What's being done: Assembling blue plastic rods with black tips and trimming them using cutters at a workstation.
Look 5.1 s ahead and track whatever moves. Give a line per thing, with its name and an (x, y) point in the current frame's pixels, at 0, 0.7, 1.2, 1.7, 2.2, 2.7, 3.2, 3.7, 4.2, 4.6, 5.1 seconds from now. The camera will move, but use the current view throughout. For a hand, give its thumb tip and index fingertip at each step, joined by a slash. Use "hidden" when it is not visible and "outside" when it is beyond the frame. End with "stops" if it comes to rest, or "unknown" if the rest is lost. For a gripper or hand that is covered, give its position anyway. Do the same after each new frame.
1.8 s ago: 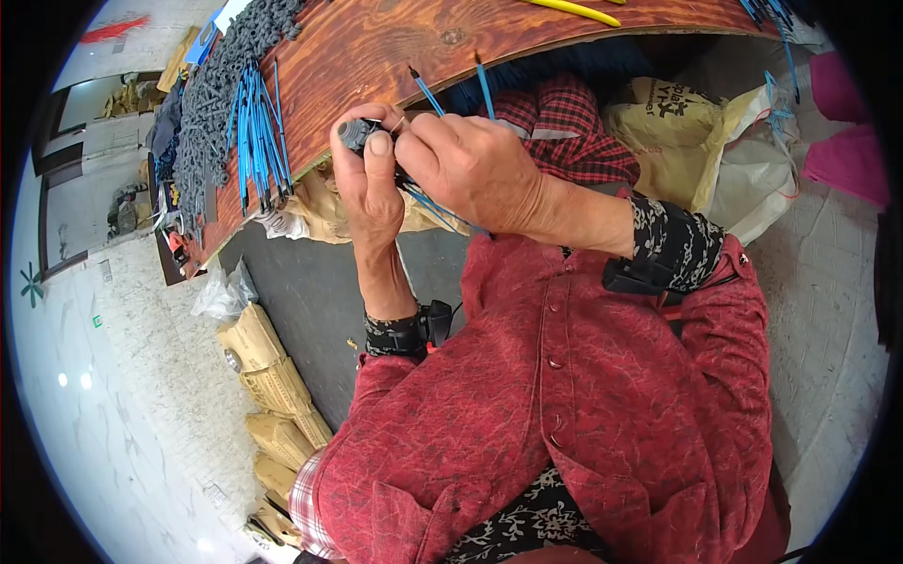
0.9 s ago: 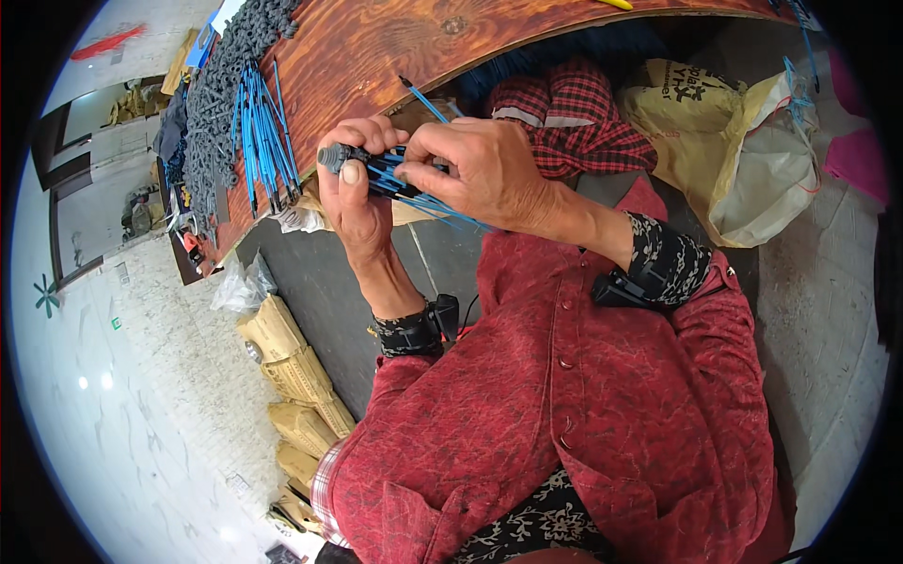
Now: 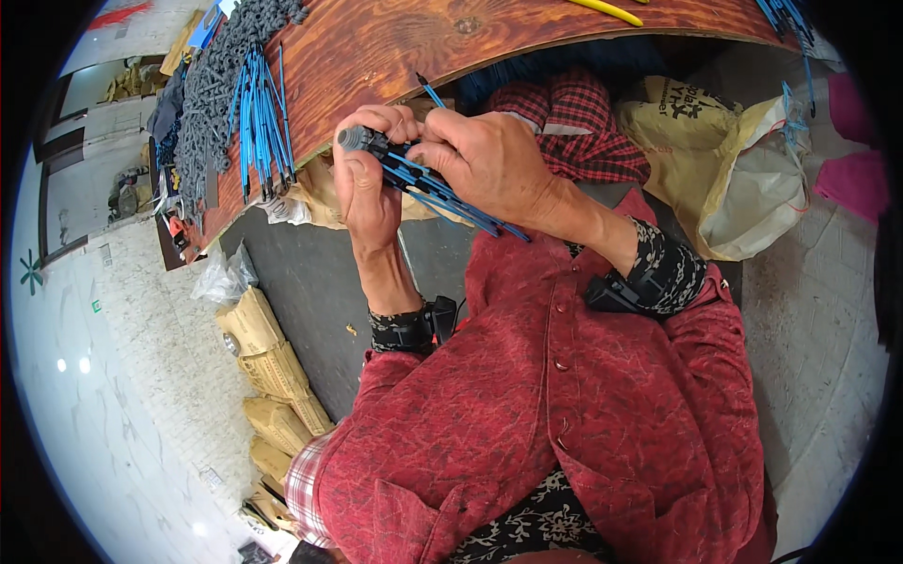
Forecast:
bundle of blue rods with gray hub: (419, 179) (431, 181) (431, 189) (434, 187) (430, 199) (433, 207) (446, 209) (447, 201) (447, 204) (445, 199) (442, 196)
left hand: (350, 161)/(387, 122) (394, 149)/(400, 120) (396, 153)/(400, 131) (398, 162)/(398, 135) (385, 185)/(392, 150) (388, 198)/(393, 165) (402, 221)/(402, 182) (393, 205)/(397, 174) (399, 207)/(406, 168) (397, 190)/(412, 146) (396, 184)/(403, 156)
right hand: (418, 152)/(440, 147) (434, 147)/(460, 147) (432, 166)/(463, 157) (457, 130)/(458, 119) (438, 133)/(440, 121) (435, 180)/(444, 168) (538, 46)/(489, 73) (459, 162)/(450, 160) (437, 182)/(459, 165) (433, 177)/(442, 155) (424, 174)/(437, 144)

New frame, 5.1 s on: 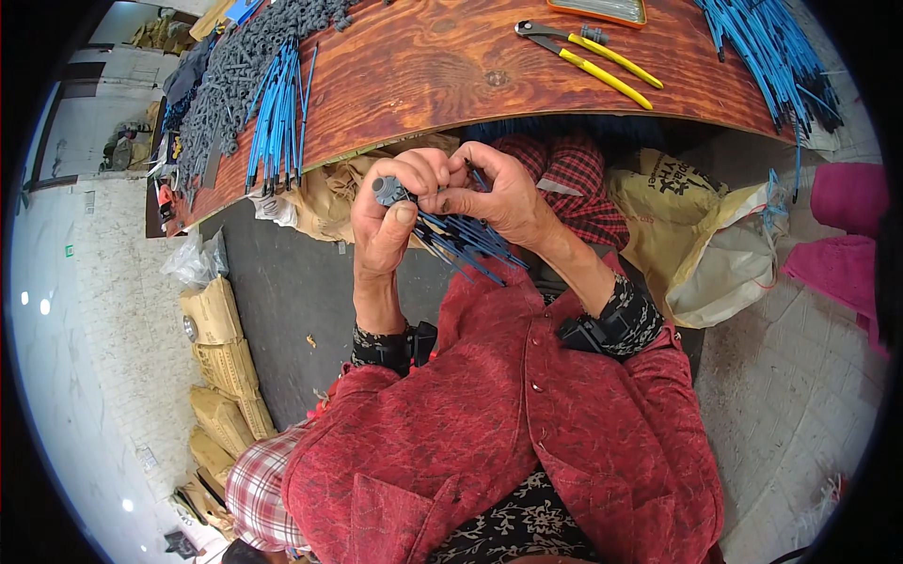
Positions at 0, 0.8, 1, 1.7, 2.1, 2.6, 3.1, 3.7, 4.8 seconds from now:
bundle of blue rods with gray hub: (446, 230) (460, 222) (459, 221) (466, 225) (460, 222) (475, 211) (483, 213) (474, 220) (459, 250)
yellow-handled cutters: (587, 55) (587, 55) (587, 55) (582, 52) (583, 48) (581, 154) (585, 153) (578, 170) (550, 215)
left hand: (413, 211)/(421, 186) (441, 183)/(435, 163) (441, 179)/(434, 159) (458, 181)/(452, 163) (455, 182)/(454, 158) (474, 162)/(467, 120) (486, 167)/(483, 130) (483, 178)/(468, 116) (446, 246)/(444, 166)
right hand: (432, 206)/(447, 180) (452, 175)/(442, 149) (452, 161)/(459, 151) (596, 69)/(610, 49) (609, 68)/(621, 62) (624, 196)/(602, 173) (665, 177)/(607, 152) (604, 213)/(612, 180) (598, 237)/(607, 218)

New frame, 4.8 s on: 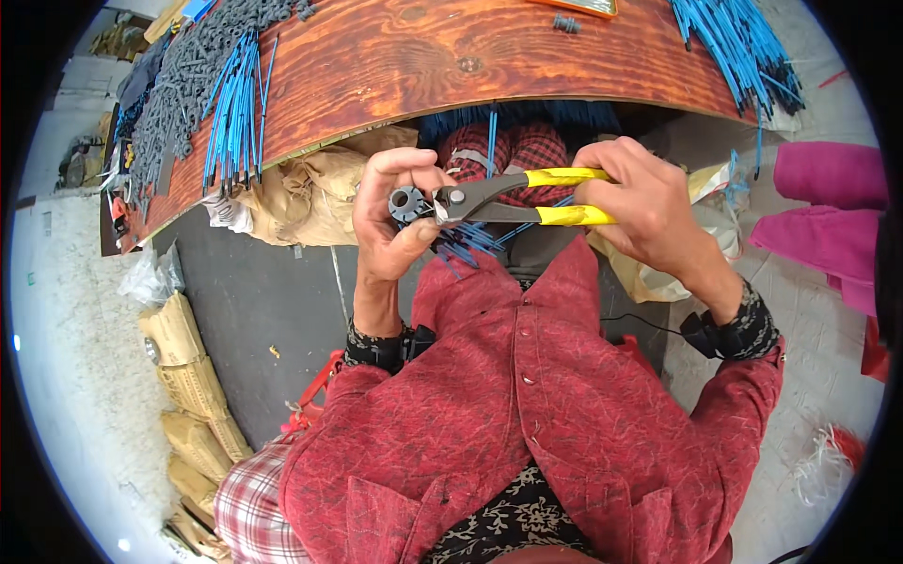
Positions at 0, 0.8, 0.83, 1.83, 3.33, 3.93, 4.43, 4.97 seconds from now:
bundle of blue rods with gray hub: (449, 235) (456, 224) (457, 223) (439, 209) (432, 176) (426, 179) (457, 182) (472, 183)
yellow-handled cutters: (536, 196) (540, 233) (544, 229) (617, 75) (595, 57) stops
left hand: (437, 231)/(427, 149) (434, 214)/(451, 175) (435, 210)/(451, 171) (414, 200)/(425, 129) (390, 134)/(398, 85) (389, 145)/(389, 101) (435, 133)/(412, 84) (458, 124)/(437, 83)
right hand: (582, 216)/(592, 197) (601, 277)/(563, 272) (596, 272)/(565, 252) (638, 121)/(623, 83) (432, 144)/(442, 147) (427, 143)/(443, 136) (461, 130)/(465, 127) (472, 128)/(479, 124)

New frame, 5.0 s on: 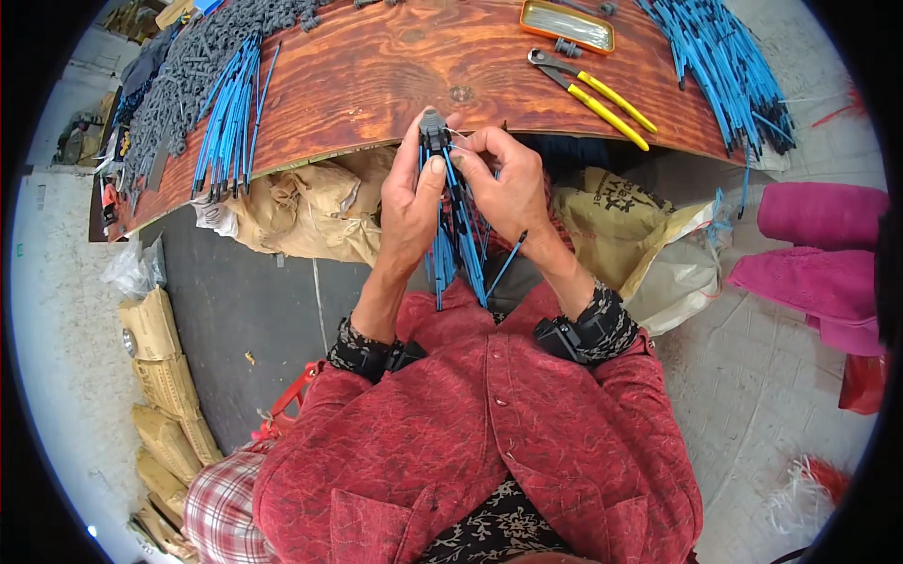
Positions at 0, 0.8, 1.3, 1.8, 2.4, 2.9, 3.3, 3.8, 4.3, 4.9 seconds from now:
bundle of blue rods with gray hub: (451, 211) (446, 213) (350, 192) (346, 201) (426, 185) (454, 184) (465, 187) (442, 191) (442, 193) (451, 198)
yellow-handled cutters: (587, 92) (587, 92) (587, 92) (587, 92) (587, 92) (587, 92) (587, 92) (586, 85) (555, 176) (546, 170)
left hand: (442, 151)/(426, 108) (423, 163)/(439, 120) (301, 213)/(354, 119) (276, 257)/(321, 164) (411, 157)/(411, 116) (456, 145)/(442, 115) (469, 146)/(453, 119) (462, 148)/(445, 105) (462, 152)/(443, 106) (471, 156)/(460, 117)
right hand: (456, 155)/(464, 152) (456, 164)/(462, 158) (350, 205)/(349, 192) (344, 232)/(338, 204) (449, 158)/(426, 147) (476, 136)/(468, 125) (491, 135)/(497, 135) (592, 110)/(613, 100) (558, 197)/(553, 213) (571, 199)/(544, 181)

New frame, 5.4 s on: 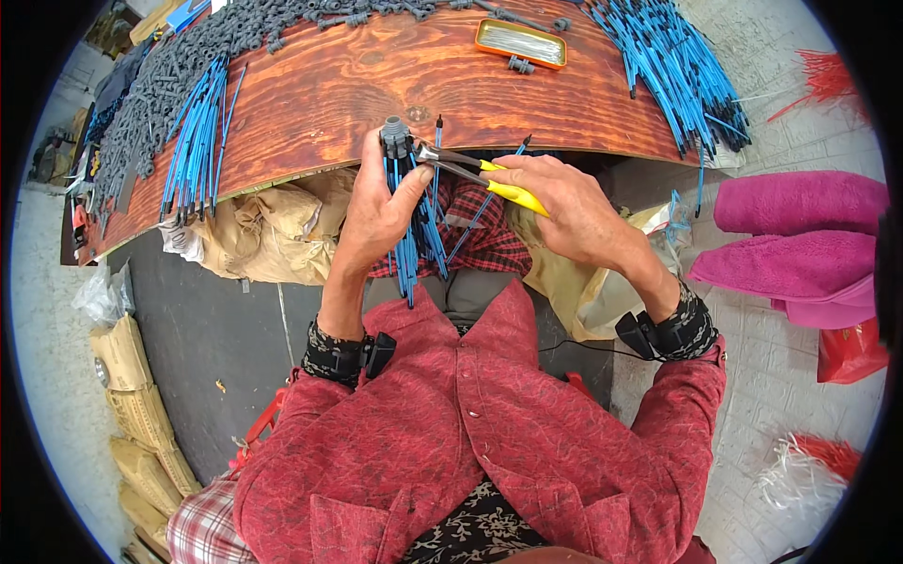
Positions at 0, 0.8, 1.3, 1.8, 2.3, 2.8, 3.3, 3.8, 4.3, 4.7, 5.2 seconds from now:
bundle of blue rods with gray hub: (416, 216) (419, 219) (398, 227) (400, 240) (414, 251) (420, 254) (420, 257) (419, 251) (418, 251) (423, 262) (426, 255)
yellow-handled cutters: (495, 179) (508, 182) (469, 212) (481, 217) (495, 252) (498, 258) (502, 257) (494, 248) (497, 236) (504, 245) (510, 237)
left hand: (428, 168)/(410, 136) (436, 173)/(418, 140) (411, 198)/(402, 160) (410, 217)/(425, 151) (420, 243)/(427, 196) (427, 246)/(439, 185) (421, 251)/(438, 176) (422, 242)/(436, 172) (429, 238)/(431, 177) (432, 260)/(445, 197) (442, 247)/(444, 194)
right hand: (537, 201)/(493, 177) (529, 217)/(514, 193) (469, 243)/(477, 219) (482, 249)/(494, 227) (514, 297)/(527, 305) (531, 252)/(509, 309) (544, 242)/(516, 326) (528, 270)/(520, 274) (526, 280)/(517, 223) (539, 280)/(512, 269) (545, 275)/(510, 253)

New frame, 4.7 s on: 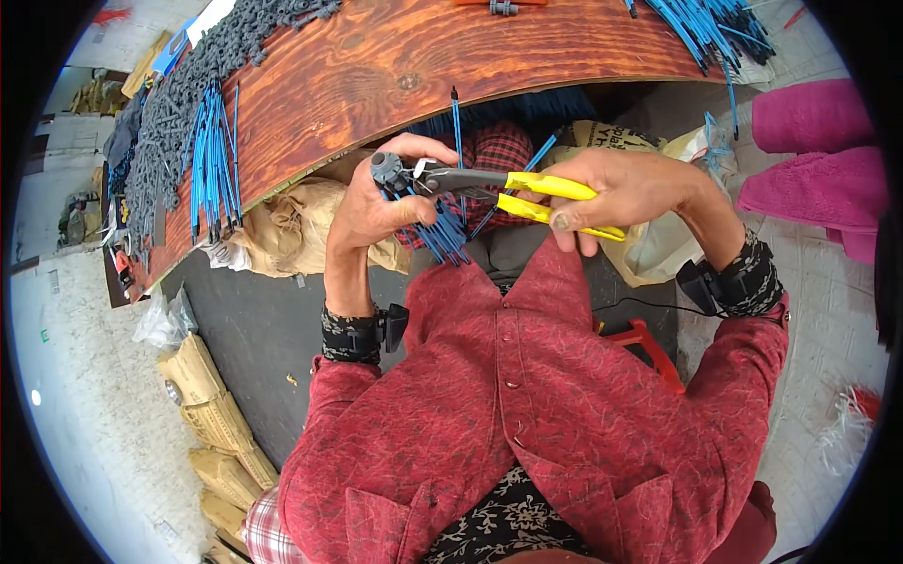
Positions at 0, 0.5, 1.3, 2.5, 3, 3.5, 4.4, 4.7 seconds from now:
bundle of blue rods with gray hub: (435, 226) (435, 218) (432, 219) (419, 217) (424, 241) (420, 235) (437, 231) (441, 230)
yellow-handled cutters: (514, 193) (514, 183) (505, 198) (483, 199) (492, 238) (483, 263) (528, 212) (527, 203)
left hand: (442, 222)/(447, 155) (448, 207)/(444, 153) (431, 209)/(434, 150) (398, 208)/(419, 145) (418, 260)/(431, 136) (415, 268)/(438, 142) (456, 239)/(462, 162) (467, 233)/(463, 152)
right hand: (560, 225)/(533, 217) (564, 218)/(525, 201) (543, 222)/(518, 215) (510, 221)/(487, 209) (526, 243)/(500, 288) (511, 261)/(481, 308) (555, 237)/(553, 239) (559, 241)/(565, 224)

